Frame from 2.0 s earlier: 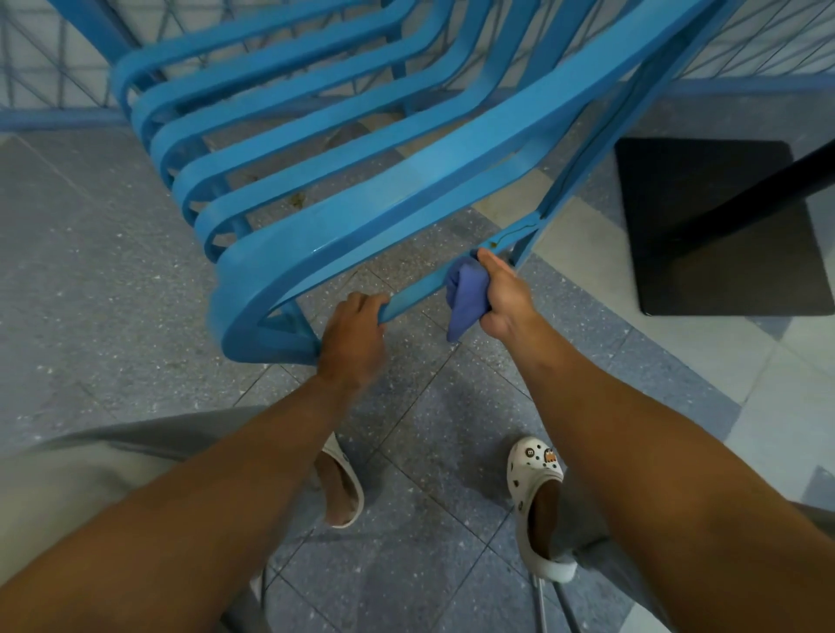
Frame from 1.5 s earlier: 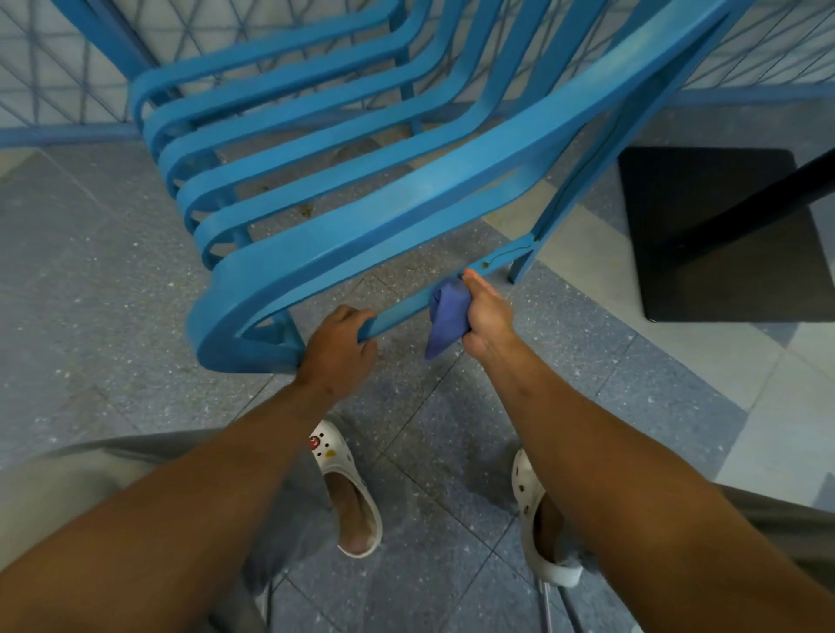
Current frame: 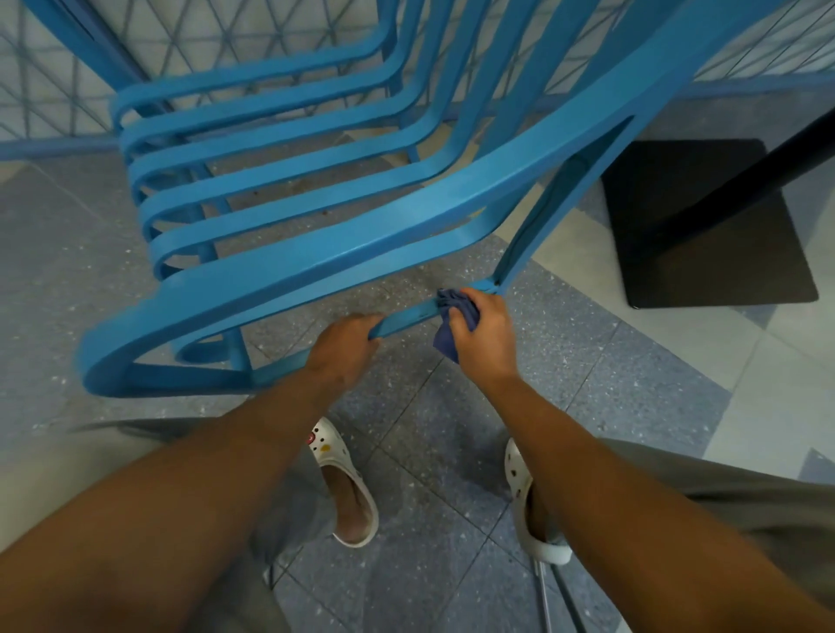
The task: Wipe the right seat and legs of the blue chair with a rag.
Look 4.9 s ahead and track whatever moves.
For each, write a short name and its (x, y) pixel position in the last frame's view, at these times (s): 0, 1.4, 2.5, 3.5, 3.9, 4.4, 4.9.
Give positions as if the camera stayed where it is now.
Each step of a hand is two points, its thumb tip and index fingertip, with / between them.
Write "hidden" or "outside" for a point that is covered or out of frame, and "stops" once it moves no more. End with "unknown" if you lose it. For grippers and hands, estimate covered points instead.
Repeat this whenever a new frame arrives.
purple-blue rag: (453, 322) (409, 341) (458, 330) (473, 333) (475, 319) (431, 326) (432, 329)
right hand: (456, 309)/(462, 293) (403, 327)/(402, 318) (461, 297)/(460, 294) (494, 294)/(490, 311) (488, 272)/(489, 292) (432, 312)/(438, 303) (435, 304)/(437, 304)

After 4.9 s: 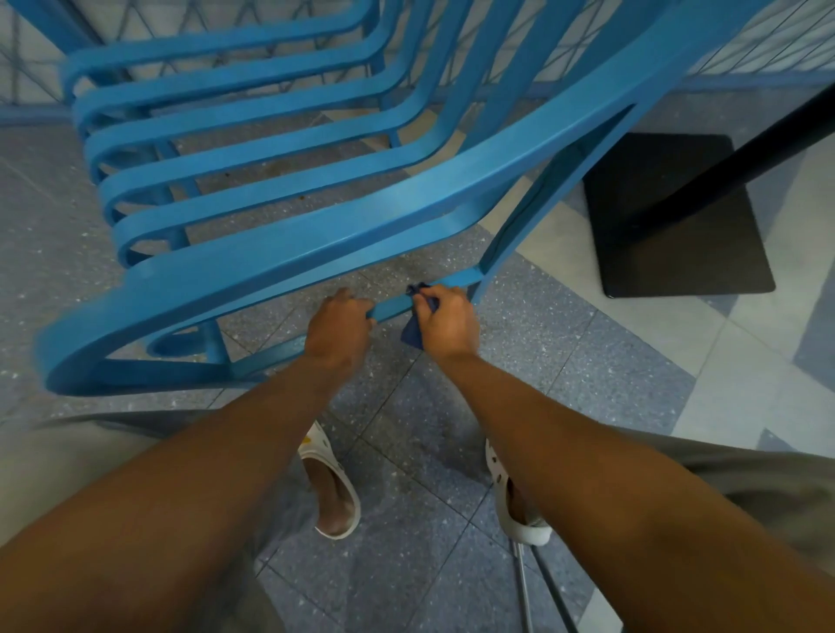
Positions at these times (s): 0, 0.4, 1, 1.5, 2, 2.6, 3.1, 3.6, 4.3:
blue slatted chair: (333, 176) (337, 170) (359, 176) (385, 166) (386, 173) (387, 170) stops
purple-blue rag: (416, 318) (466, 333) (500, 299) (554, 211) (551, 236) (566, 217) (555, 228) (530, 240) (579, 222)
left hand: (367, 315)/(366, 308) (427, 309)/(419, 293) (530, 262)/(525, 223) (558, 187)/(548, 151) (548, 175)/(548, 175) (566, 151)/(573, 162) (554, 162)/(555, 180) (538, 179)/(540, 194) (584, 156)/(575, 167)
right hand: (420, 293)/(422, 293) (466, 283)/(462, 296) (534, 266)/(516, 279) (629, 135)/(615, 97) (635, 125)/(606, 113) (642, 117)/(606, 124) (639, 113)/(608, 143) (630, 114)/(600, 132) (630, 129)/(604, 154)

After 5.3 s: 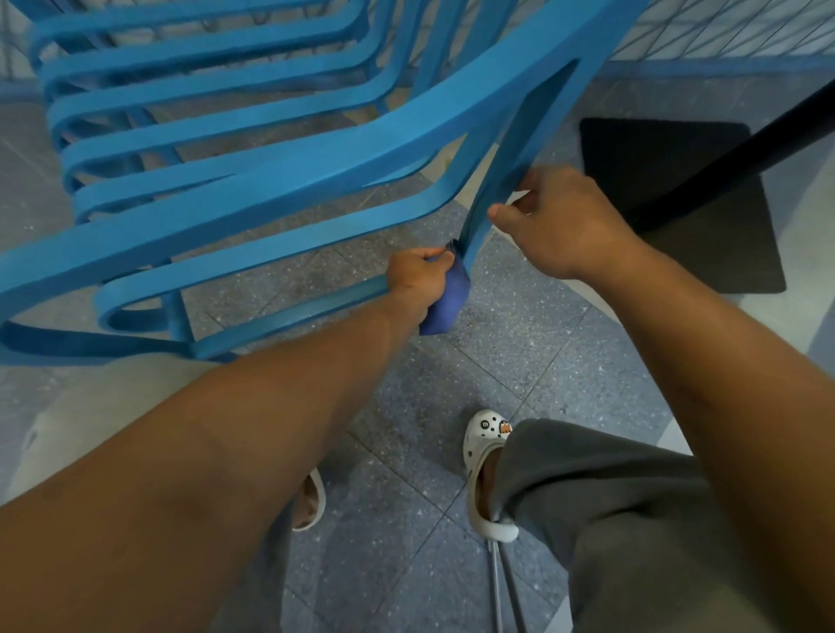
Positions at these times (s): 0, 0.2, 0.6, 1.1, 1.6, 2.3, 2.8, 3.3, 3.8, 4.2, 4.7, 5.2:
purple-blue rag: (447, 295) (459, 288) (458, 286) (457, 285) (466, 281) (466, 260) (467, 254) (472, 237) (478, 237) (480, 223) (467, 258) (515, 208)
left hand: (451, 254)/(448, 255) (459, 247)/(460, 250) (459, 252)/(460, 250) (460, 254)/(462, 254) (467, 241)/(463, 237) (469, 219)/(468, 213) (470, 209)/(469, 203) (477, 183)/(477, 181) (483, 184)/(484, 176) (489, 169)/(490, 160) (455, 216)/(465, 205) (485, 215)/(455, 160)
right hand: (492, 202)/(495, 187) (495, 204)/(495, 188) (502, 208)/(502, 185) (498, 207)/(497, 188) (510, 170)/(509, 167) (512, 168)/(511, 172) (527, 171)/(519, 185) (537, 179)/(511, 173) (534, 183)/(508, 167) (533, 180)/(512, 168) (474, 273)/(485, 201) (512, 210)/(530, 177)

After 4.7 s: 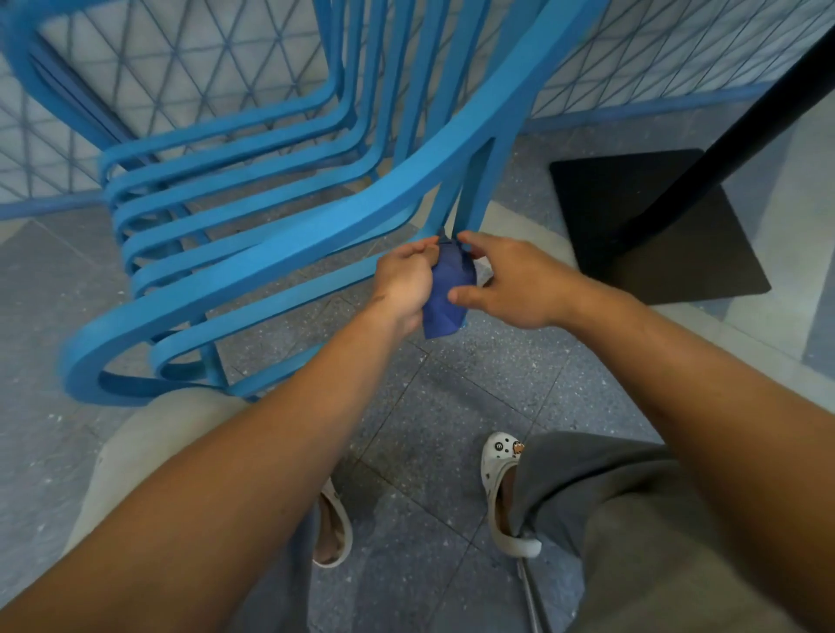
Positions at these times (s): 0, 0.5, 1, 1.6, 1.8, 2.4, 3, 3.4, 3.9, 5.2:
blue slatted chair: (316, 215) (316, 215) (318, 205) (314, 204) (318, 206) (322, 211) (320, 206) (313, 209) (249, 233) (185, 254)
purple-blue rag: (447, 287) (474, 243) (463, 220) (473, 193) (469, 207) (482, 197) (481, 187) (466, 196) (368, 261) (341, 248)
left hand: (434, 256)/(442, 247) (450, 251)/(425, 214) (425, 186)/(424, 155) (421, 175)/(416, 149) (420, 175)/(415, 151) (421, 175)/(415, 153) (428, 178)/(411, 144) (410, 195)/(396, 159) (302, 234)/(292, 200) (233, 317)/(227, 305)
right hand: (450, 296)/(454, 241) (471, 245)/(482, 219) (457, 207)/(490, 219) (473, 159)/(504, 178) (466, 180)/(488, 191) (493, 169)/(499, 176) (485, 160)/(489, 125) (469, 170)/(490, 118) (371, 242)/(410, 152) (335, 243)/(346, 189)

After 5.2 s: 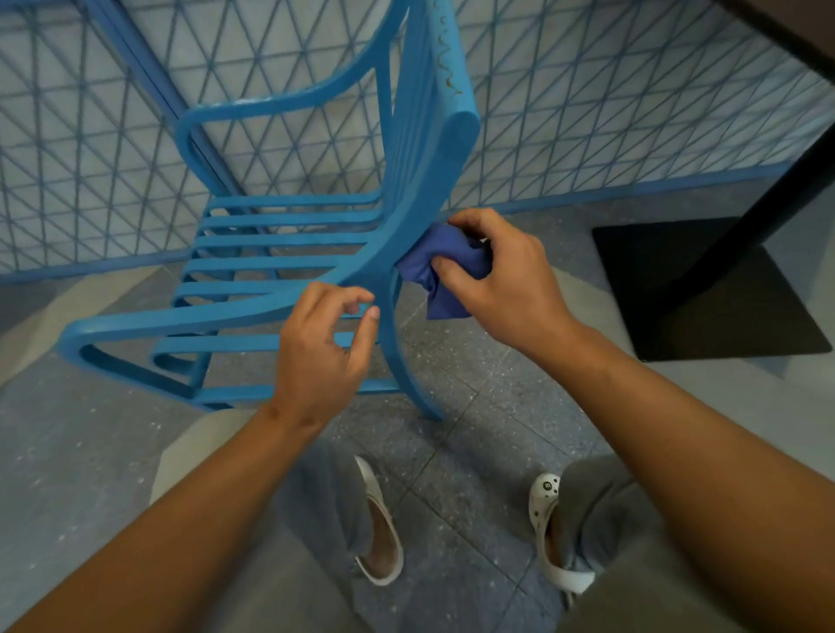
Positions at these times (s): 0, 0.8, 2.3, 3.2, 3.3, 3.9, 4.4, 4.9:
blue slatted chair: (313, 268) (313, 268) (328, 280) (327, 284) (326, 286) (324, 280) (318, 293) (320, 289)
purple-blue rag: (442, 264) (426, 322) (407, 326) (405, 297) (421, 277) (444, 341) (412, 365) (464, 376)
left hand: (365, 308)/(362, 300) (384, 331)/(382, 329) (365, 261)/(359, 235) (361, 256)/(371, 230) (361, 261)/(371, 233) (401, 364)/(390, 358) (393, 342)/(383, 357) (395, 345)/(381, 371)
right hand: (441, 259)/(448, 226) (424, 313)/(429, 298) (400, 314)/(394, 300) (400, 277)/(401, 262) (417, 254)/(420, 239) (447, 322)/(439, 316) (408, 348)/(400, 350) (461, 365)/(467, 347)

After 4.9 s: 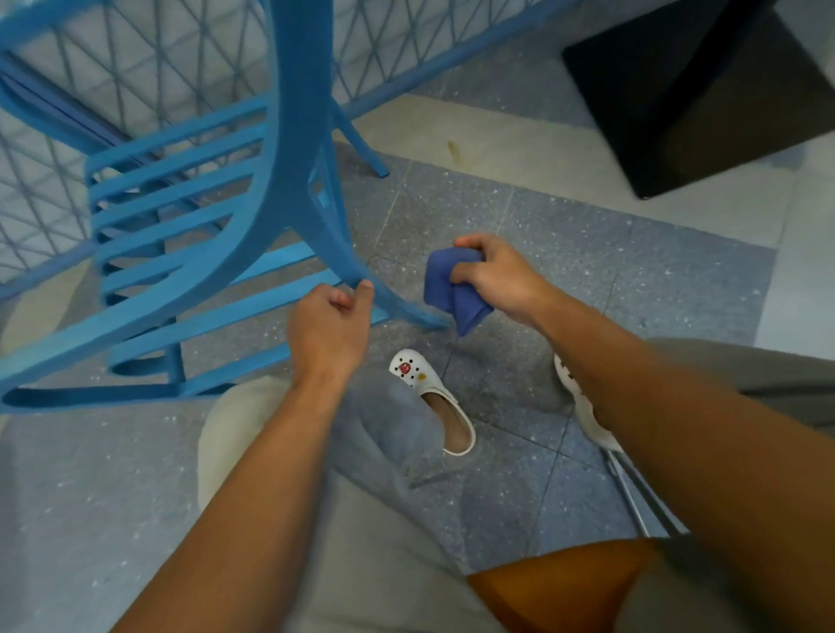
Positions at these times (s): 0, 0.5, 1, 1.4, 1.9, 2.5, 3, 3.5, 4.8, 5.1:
blue slatted chair: (241, 241) (248, 234) (261, 237) (275, 231) (280, 233) (280, 236) (279, 238) (279, 248) (287, 249) (288, 252)
purple-blue rag: (455, 286) (398, 298) (398, 301) (401, 312) (411, 320) (408, 317) (415, 312) (431, 320) (433, 328) (435, 326)
left hand: (364, 279)/(358, 313) (376, 271)/(353, 282) (378, 281)/(382, 310) (380, 281)/(380, 324) (385, 281)/(383, 316) (386, 286)/(391, 316) (393, 292)/(404, 320) (401, 298)/(399, 310) (414, 297)/(413, 304) (413, 302)/(409, 299)
right hand: (448, 275)/(449, 251) (389, 283)/(380, 275) (391, 289)/(387, 287) (395, 300)/(395, 295) (406, 300)/(403, 306) (401, 300)/(398, 305) (405, 302)/(401, 302) (428, 308)/(428, 303) (428, 317)/(425, 314) (436, 315)/(431, 315)

